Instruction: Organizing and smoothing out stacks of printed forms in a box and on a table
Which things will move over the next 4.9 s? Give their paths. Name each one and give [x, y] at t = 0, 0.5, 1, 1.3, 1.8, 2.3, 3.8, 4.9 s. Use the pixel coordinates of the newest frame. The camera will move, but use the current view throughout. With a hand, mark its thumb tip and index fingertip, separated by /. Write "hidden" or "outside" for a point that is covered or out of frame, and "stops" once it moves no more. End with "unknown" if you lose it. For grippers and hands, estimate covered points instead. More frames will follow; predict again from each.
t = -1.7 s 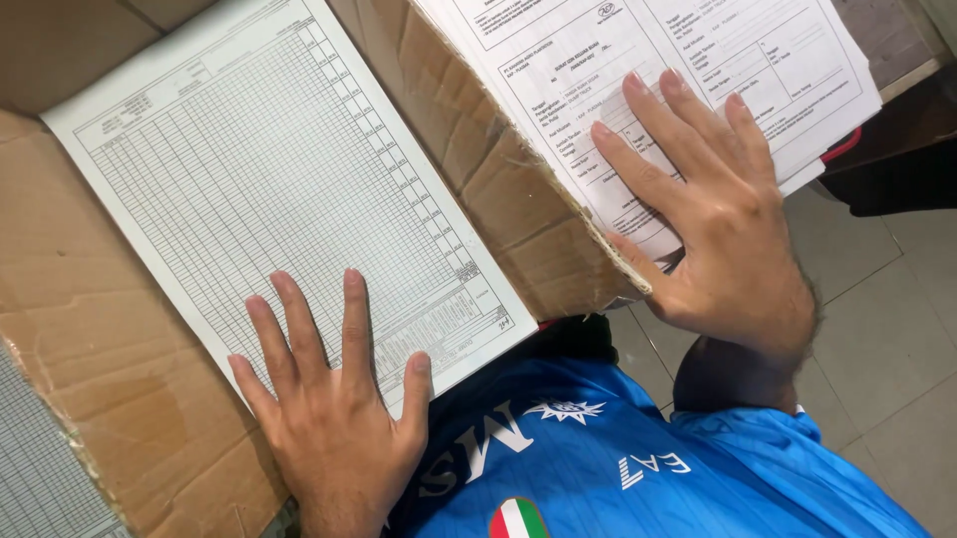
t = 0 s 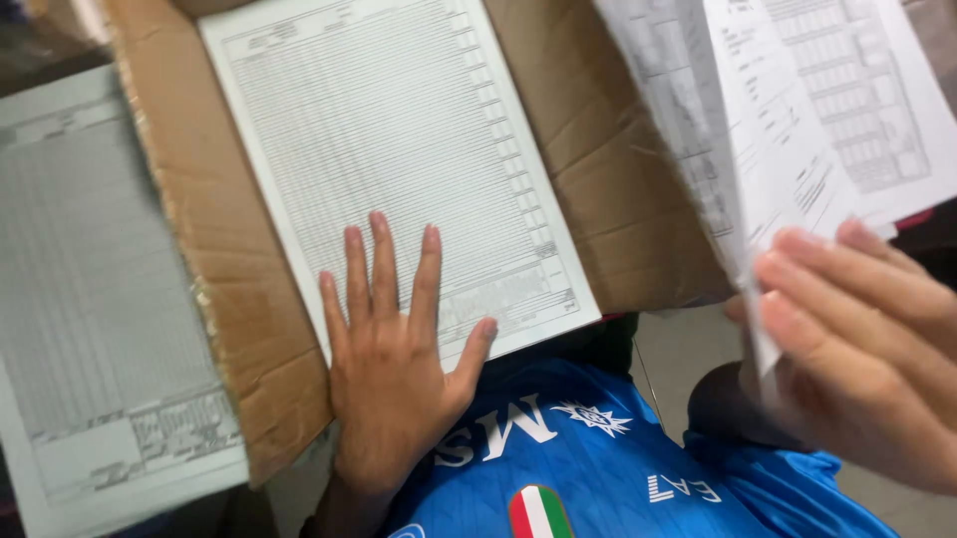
white sheet printed with four forms: [755, 134] [509, 155] [401, 220] [414, 203] [411, 179] stops
left hand: [492, 322]/[430, 228] [416, 405]/[430, 390] [427, 409]/[444, 371] [458, 404]/[447, 346] [464, 386]/[432, 320] [465, 379]/[424, 317] [476, 334]/[422, 268] [462, 310]/[414, 227]
right hand: [764, 322]/[766, 310] [509, 398]/[486, 381] [476, 408]/[464, 395] [472, 396]/[460, 364] [485, 376]/[467, 333] [484, 374]/[468, 329] [474, 371]/[463, 328] [479, 328]/[449, 247]

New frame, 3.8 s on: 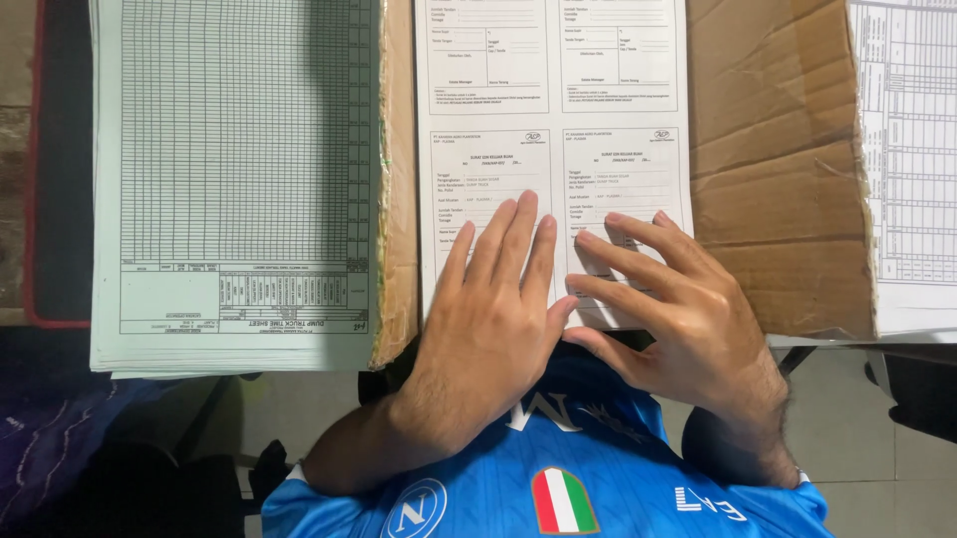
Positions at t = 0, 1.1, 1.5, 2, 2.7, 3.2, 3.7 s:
left hand: [576, 296]/[551, 216] [568, 270]/[557, 174] [550, 305]/[552, 219] [507, 336]/[537, 267] [366, 481]/[401, 460] [393, 325]/[294, 228] [381, 319]/[305, 225]
right hand: [562, 331]/[575, 284] [579, 291]/[582, 204] [585, 244]/[576, 186] [565, 259]/[579, 184] [558, 267]/[547, 193] [530, 275]/[526, 221] [530, 276]/[527, 223]

